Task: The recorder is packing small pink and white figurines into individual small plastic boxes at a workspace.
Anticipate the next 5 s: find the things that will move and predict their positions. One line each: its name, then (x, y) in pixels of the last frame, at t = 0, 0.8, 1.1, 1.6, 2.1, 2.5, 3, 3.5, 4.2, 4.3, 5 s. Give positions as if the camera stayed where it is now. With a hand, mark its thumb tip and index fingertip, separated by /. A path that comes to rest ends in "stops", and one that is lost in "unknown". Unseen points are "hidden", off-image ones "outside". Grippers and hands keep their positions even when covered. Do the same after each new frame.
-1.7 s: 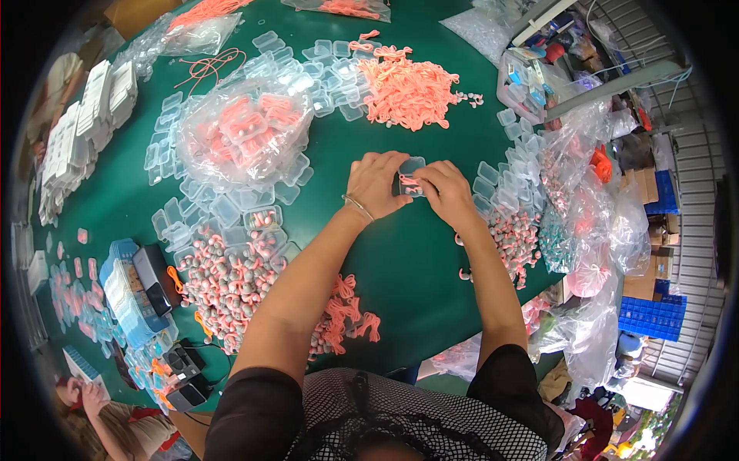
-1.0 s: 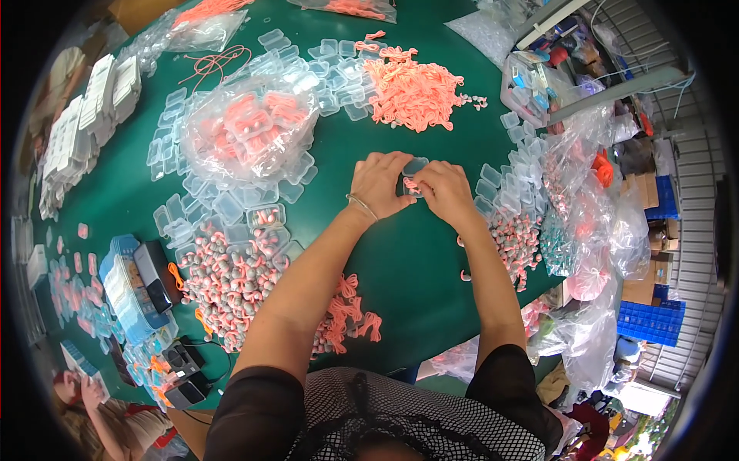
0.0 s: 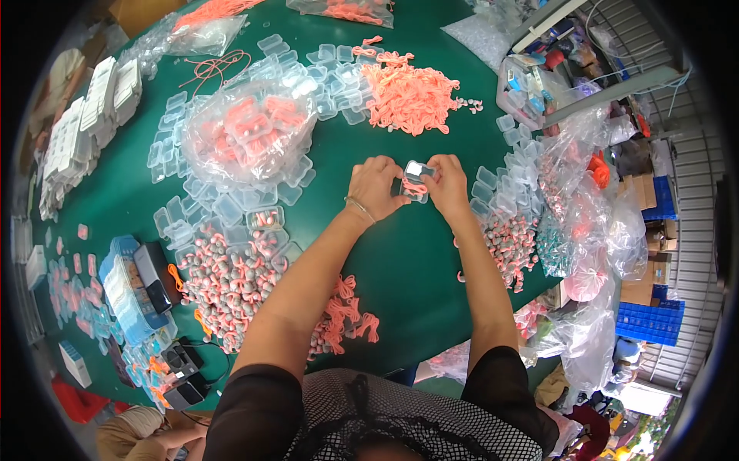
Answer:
left hand: (403, 202)/(401, 169) (403, 198)/(402, 181) (402, 199)/(401, 181) (403, 193)/(403, 173) (400, 195)/(398, 180) (403, 194)/(401, 178) (402, 195)/(399, 187) (262, 117)/(248, 110) (308, 189)/(309, 181) (317, 195)/(317, 178) (366, 211)/(369, 196)
right hand: (425, 178)/(431, 165) (424, 189)/(426, 178) (418, 202)/(424, 178) (410, 198)/(417, 177) (411, 196)/(419, 176) (410, 198)/(415, 179) (407, 200)/(412, 187) (409, 195)/(414, 181) (413, 198)/(415, 190) (414, 198)/(415, 189) unknown

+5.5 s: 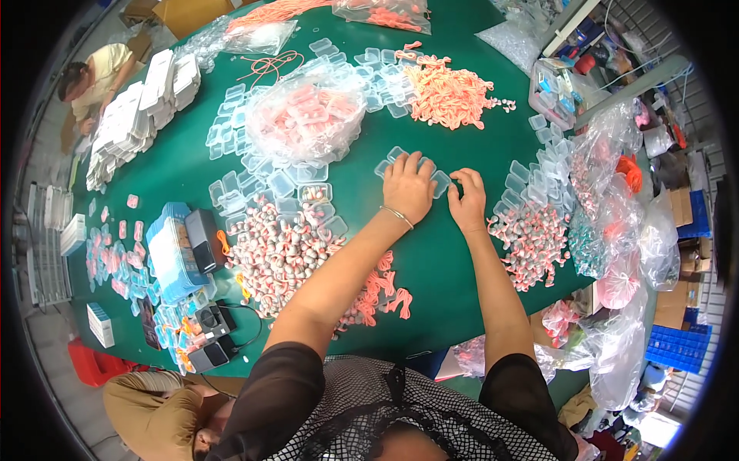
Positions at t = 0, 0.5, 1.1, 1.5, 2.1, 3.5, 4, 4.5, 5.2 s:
small clear plastic box: (390, 164) (410, 172) (408, 158) (406, 180) (406, 180) (409, 171) (405, 165) stops
bundled pink cord: hidden hidden hidden hidden hidden hidden hidden (448, 128) (413, 166)
small pink and white figurine: hidden hidden hidden hidden hidden (435, 184) (404, 175) (400, 176) (408, 175)
left hand: (432, 186)/(430, 161) (410, 180)/(398, 155) (404, 167)/(404, 156) (423, 145)/(422, 138) (430, 130)/(434, 126) (396, 180)/(396, 176) (398, 183)/(395, 172) (399, 184)/(397, 173) (401, 181)/(399, 156)
right hand: (452, 187)/(453, 176) (449, 185)/(450, 173) (461, 185)/(462, 170) (461, 185)/(461, 173) (461, 189)/(460, 178) (436, 187)/(438, 179) (410, 178)/(410, 174) (440, 141)/(441, 136) (419, 166)/(421, 163)

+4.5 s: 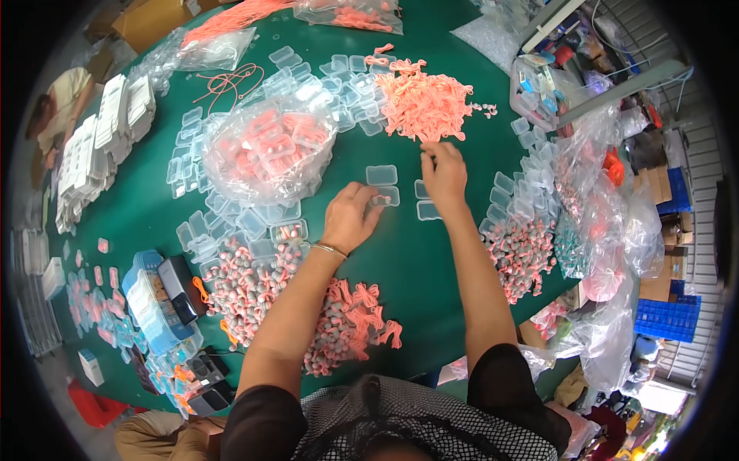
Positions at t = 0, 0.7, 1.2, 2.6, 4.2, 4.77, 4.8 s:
small clear plastic box: (383, 186) (387, 184) (388, 184) (370, 188) stops
bundled pink cord: (428, 141) (392, 187) (388, 191) (371, 187) stops
small pink and white figurine: hidden hidden hidden (477, 107) (431, 211) stops
left hand: (379, 208)/(376, 196) (381, 204)/(377, 177) (381, 203)/(375, 175) (366, 201)/(365, 188) (425, 215)/(422, 204) (423, 222)/(423, 196) (422, 222)/(422, 197)
right hand: (421, 157)/(422, 151) (400, 187)/(402, 184) (400, 176)/(398, 162) (480, 111)/(480, 103) (438, 210)/(437, 207) (463, 148)/(466, 139) (464, 153)/(467, 144)

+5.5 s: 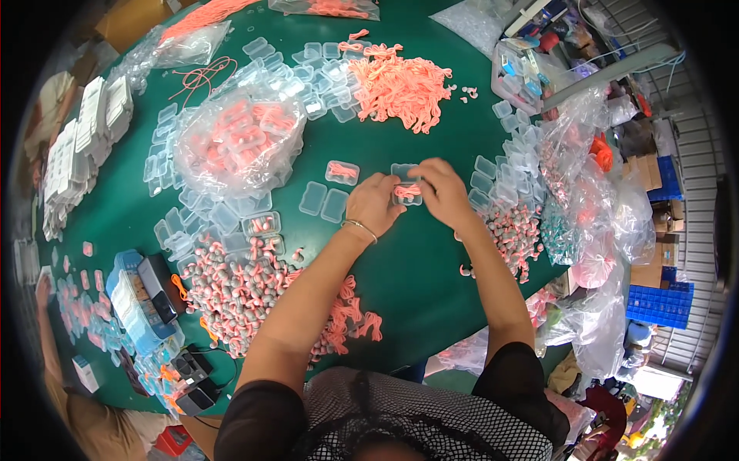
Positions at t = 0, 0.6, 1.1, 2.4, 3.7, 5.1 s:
small clear plastic box: (323, 202) (323, 202) (323, 202) (323, 202) (393, 194) (384, 192)
left hand: (400, 210)/(397, 183) (405, 198)/(404, 178) (397, 185)/(392, 175) (234, 129)/(222, 106) (390, 192)/(395, 174) (368, 145)/(364, 139)
right hand: (419, 182)/(415, 173) (416, 196)/(414, 182) (406, 195)/(410, 170) (408, 189)/(405, 179) (413, 190)/(407, 176) (413, 192)/(409, 177)

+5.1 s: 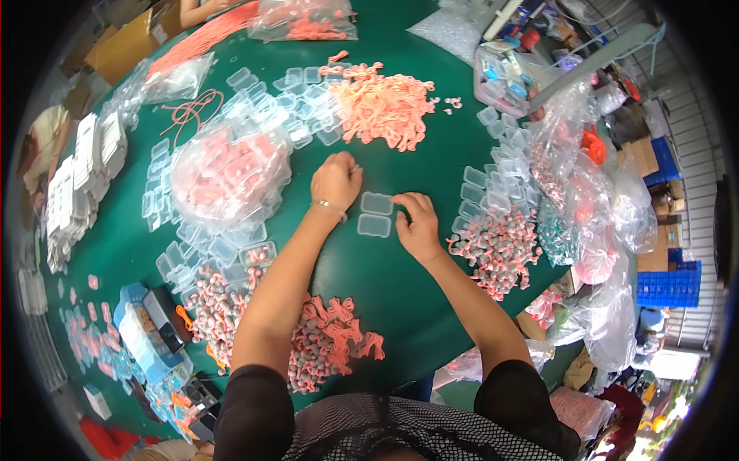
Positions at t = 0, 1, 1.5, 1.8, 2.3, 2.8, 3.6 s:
bundled pink cord: hidden hidden hidden (412, 140) (386, 214) (379, 221) hidden
small pink and white figurine: (357, 168) (376, 216) (373, 231) (377, 228) (376, 226) (377, 229) hidden
left hand: (356, 169)/(352, 164) (366, 217)/(364, 216) (371, 238)/(368, 215) (374, 240)/(373, 211) (374, 239)/(370, 212) (374, 239)/(368, 214) (373, 228)/(368, 218)
right hand: (405, 212)/(398, 198) (384, 218)/(388, 213) (403, 176)/(405, 171) (406, 148)/(415, 144) (391, 217)/(392, 211) (393, 196)/(387, 182) (382, 226)/(379, 214)

